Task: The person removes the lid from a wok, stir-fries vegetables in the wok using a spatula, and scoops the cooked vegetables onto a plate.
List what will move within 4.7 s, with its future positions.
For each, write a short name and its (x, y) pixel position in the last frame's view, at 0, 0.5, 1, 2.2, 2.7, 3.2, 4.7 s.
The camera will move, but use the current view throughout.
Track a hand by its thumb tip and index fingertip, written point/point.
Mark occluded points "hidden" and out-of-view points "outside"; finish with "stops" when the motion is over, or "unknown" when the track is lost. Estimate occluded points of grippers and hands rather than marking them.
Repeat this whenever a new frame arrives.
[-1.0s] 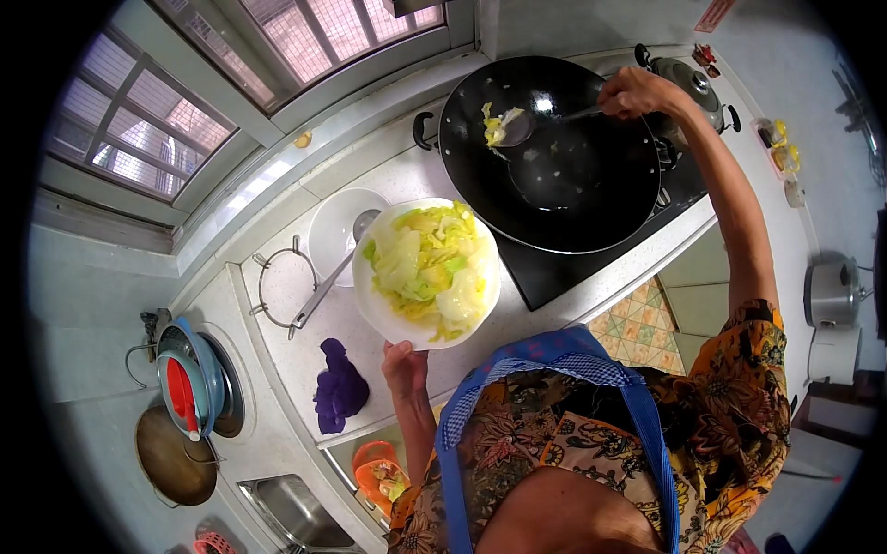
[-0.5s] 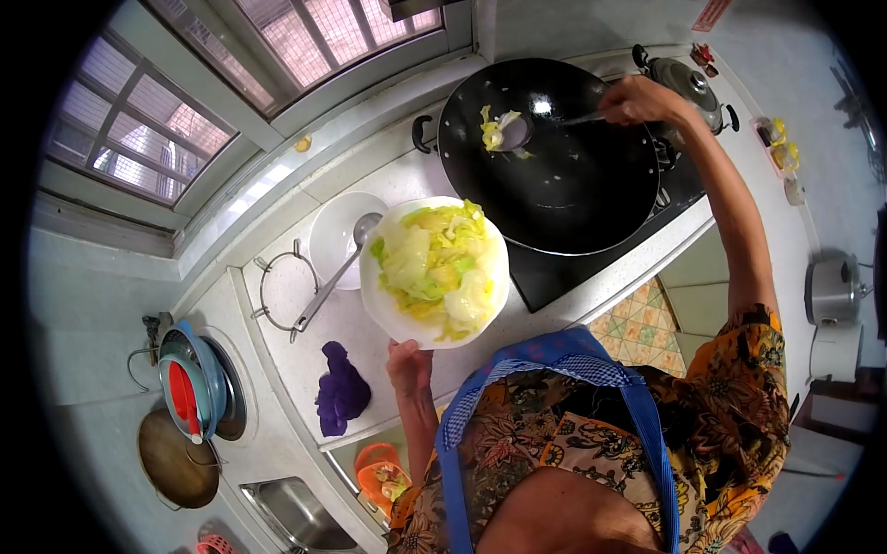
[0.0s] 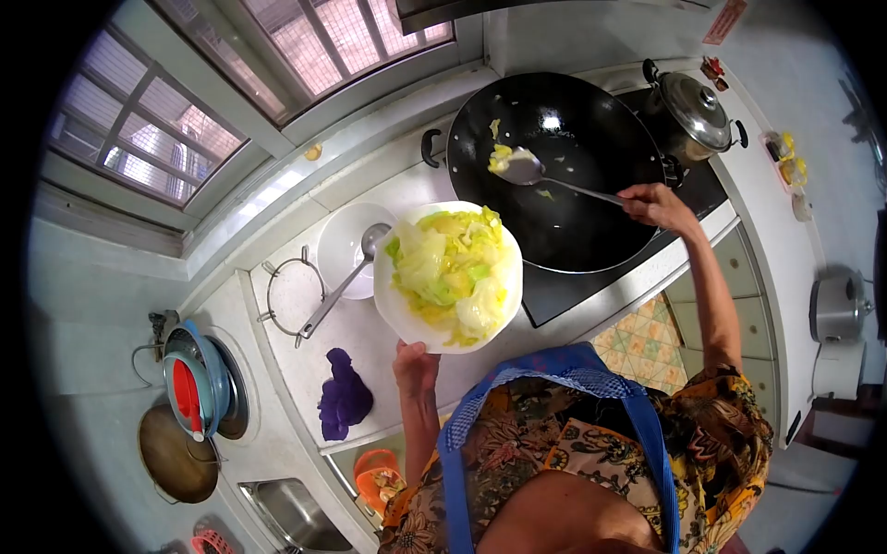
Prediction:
white plate of cabbage: (448, 277) (451, 271) (449, 272) (441, 316) stops
metal spatula: (559, 181) (551, 166) (546, 148) (513, 304) (494, 325) (471, 321) (502, 339)
left hand: (420, 345)/(421, 305) (423, 340)/(424, 302) (423, 339)/(423, 304) (437, 360)/(437, 335) (439, 356)/(438, 334) (439, 365)/(439, 345) (440, 368)/(439, 349)
right hand: (626, 203)/(620, 200) (607, 205)/(600, 198) (592, 196)/(588, 194) (587, 348)/(579, 327) (580, 368)/(553, 354) (557, 358)/(528, 346) (587, 389)/(573, 369)

